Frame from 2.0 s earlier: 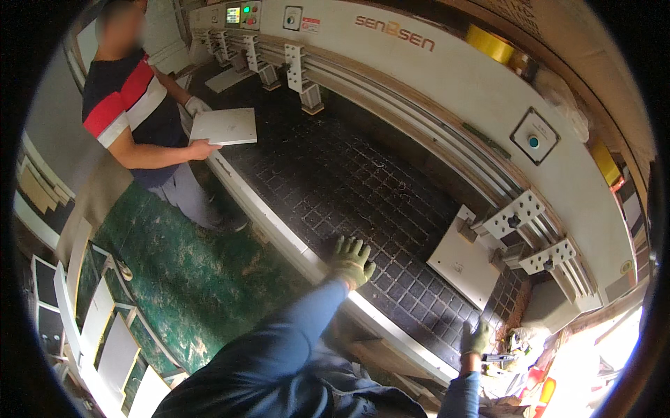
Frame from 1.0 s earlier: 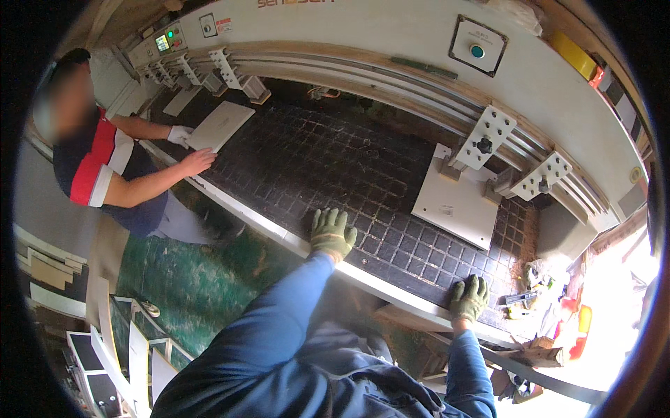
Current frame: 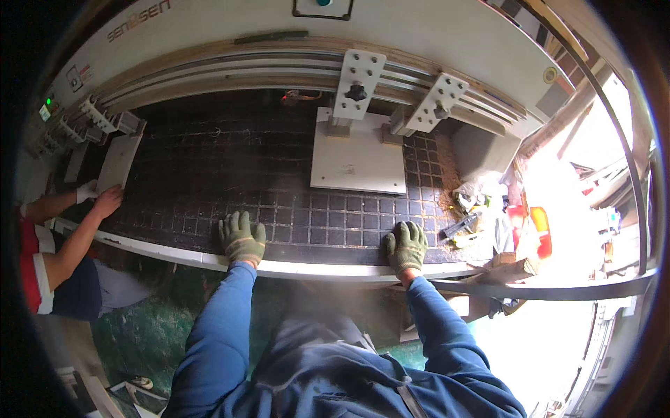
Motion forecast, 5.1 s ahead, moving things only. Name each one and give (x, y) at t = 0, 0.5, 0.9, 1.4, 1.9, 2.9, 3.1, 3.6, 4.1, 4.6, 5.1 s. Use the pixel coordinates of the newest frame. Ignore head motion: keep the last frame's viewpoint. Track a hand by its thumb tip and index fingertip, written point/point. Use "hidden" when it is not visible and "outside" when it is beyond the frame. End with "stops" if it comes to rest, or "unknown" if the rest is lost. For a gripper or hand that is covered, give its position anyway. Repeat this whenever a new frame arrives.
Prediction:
square white drilled panel: (358, 155) (358, 155) (358, 155) (358, 155) (358, 155) (358, 156) (366, 157) (342, 211) (368, 225) (361, 182) (351, 161)
left hand: (259, 226)/(244, 213) (257, 226)/(243, 213) (257, 226)/(242, 213) (256, 226)/(242, 213) (257, 225)/(243, 213) (256, 229)/(243, 216) (259, 228)/(245, 215) (266, 227)/(251, 208) (342, 271)/(334, 244) (324, 233)/(324, 200) (312, 199)/(314, 169)
right hand: (391, 237)/(402, 223) (389, 237)/(401, 224) (389, 238)/(401, 224) (389, 237)/(401, 224) (389, 237)/(401, 223) (304, 181)/(327, 162) (313, 180)/(329, 165) (369, 267)/(357, 252) (349, 286)/(354, 260) (383, 236)/(387, 205) (369, 204)/(377, 174)

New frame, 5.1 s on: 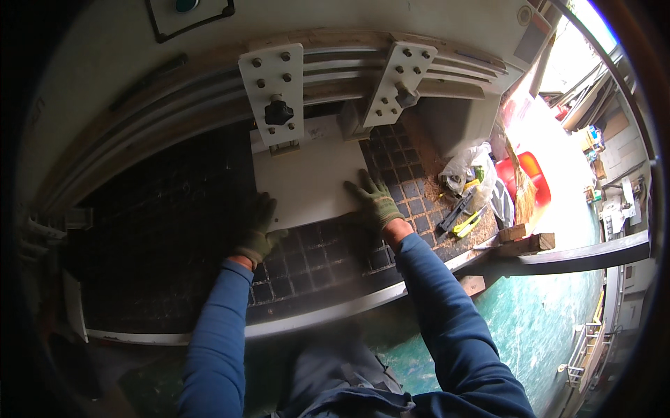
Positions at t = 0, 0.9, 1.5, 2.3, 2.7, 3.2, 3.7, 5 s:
left hand: (283, 233)/(274, 200) (252, 278)/(230, 260) (247, 280)/(230, 271) (284, 347)/(267, 341) outside outside outside outside
right hand: (347, 218)/(346, 182) (307, 180)/(303, 148) (214, 37)/outside (343, 243)/(344, 225) (338, 241)/(335, 222) (347, 357)/(339, 348) (342, 412)/(330, 405) (390, 405)/(381, 393)

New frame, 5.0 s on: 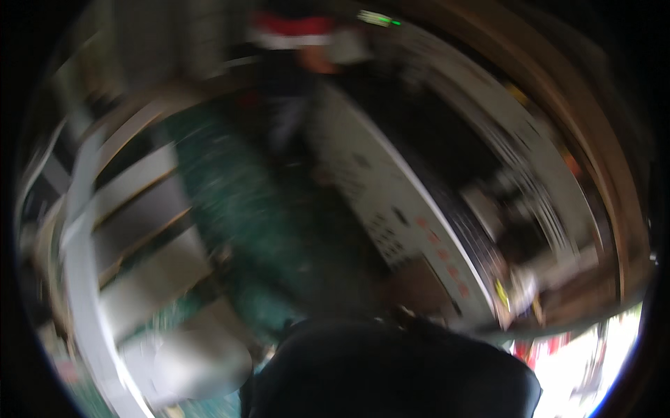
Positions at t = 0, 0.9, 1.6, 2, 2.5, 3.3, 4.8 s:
square white drilled panel: (484, 211) (484, 211) (489, 214) (486, 214) (470, 220) (430, 219) (154, 370)
left hand: (250, 332)/(251, 330) (337, 261)/(332, 261) (327, 265)/(321, 265) (318, 263)/(312, 263) (382, 228)/(377, 224) (406, 233)/(398, 224) (179, 386)/(178, 380)
right hand: (369, 311)/(373, 302) (399, 273)/(399, 270) (459, 216)/(473, 210) (458, 215)/(473, 214) (430, 234)/(443, 226) (454, 235)/(450, 234) (278, 322)/(282, 313)

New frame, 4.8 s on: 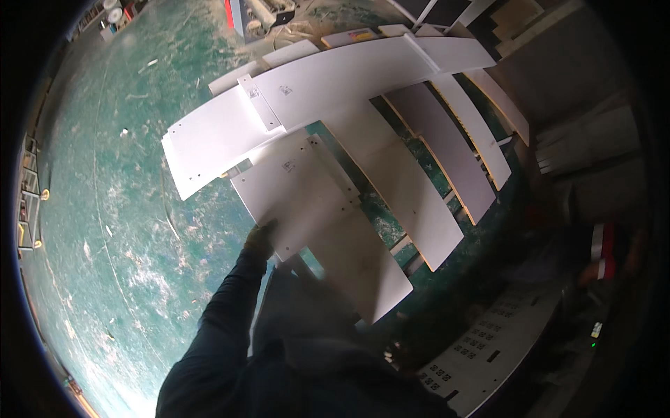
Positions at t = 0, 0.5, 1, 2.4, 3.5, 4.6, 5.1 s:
narrow white strip with single end holes: (259, 102) (259, 102) (248, 110) (456, 337) (408, 183) (388, 193) (385, 181)
narrow white strip with clustered holes: (423, 51) (423, 51) (423, 51) (423, 51) (423, 51) (418, 51) (456, 83)
narrow white strip with clustered holes: (418, 54) (418, 54) (418, 54) (418, 54) (418, 54) (411, 54) (453, 85)
left hand: (274, 220)/(279, 215) (262, 156)/(247, 154) (256, 126)/(235, 125) (422, 354)/(424, 331) (412, 196)/(397, 191) (393, 209)/(379, 202) (392, 200)/(382, 196)
right hand: (392, 340)/(393, 335) (357, 337)/(359, 338) (340, 362)/(345, 359) (425, 376)/(421, 362) (490, 232)/(485, 227) (420, 71)/(423, 60) (452, 112)/(447, 105)

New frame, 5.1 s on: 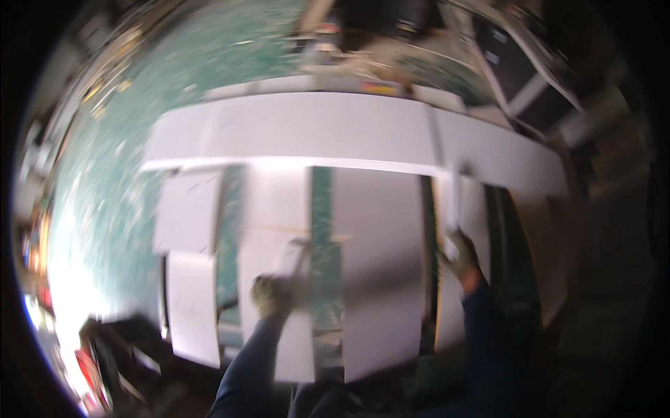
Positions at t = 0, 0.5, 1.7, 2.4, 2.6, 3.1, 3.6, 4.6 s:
narrow white strip with single end holes: (287, 270) (276, 361) outside outside stops
narrow white strip with clustered holes: (457, 209) (318, 357) outside outside stops
narrow white strip with clustered holes: (451, 211) (326, 358) outside outside outside outside outside outside
left hand: (287, 292)/(276, 280) (301, 369)/(282, 356) outside outside outside outside outside outside
right hand: (436, 251)/(439, 237) (360, 367)/(359, 359) outside outside outside outside outside outside

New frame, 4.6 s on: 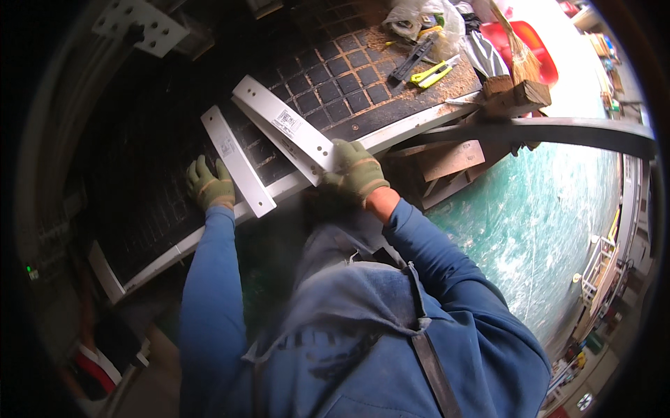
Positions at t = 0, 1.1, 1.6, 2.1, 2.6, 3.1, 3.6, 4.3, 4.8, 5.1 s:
narrow white strip with clustered holes: (287, 121) (319, 118) (356, 88) (360, 87) (340, 82) (270, 137) (275, 142) stops
narrow white strip with clustered holes: (276, 140) (276, 140) (276, 140) (276, 127) (350, 75) (275, 114) (293, 58) (281, 31) (279, 32) (275, 33)
right hand: (327, 175)/(334, 142) (370, 143)/(378, 111) (387, 133)/(407, 110) (297, 164)/(302, 123) (375, 109)/(380, 76) (297, 155)/(305, 113) (301, 82)/(309, 62) (280, 49)/(294, 31) (275, 48)/(287, 30) (276, 46)/(287, 29)

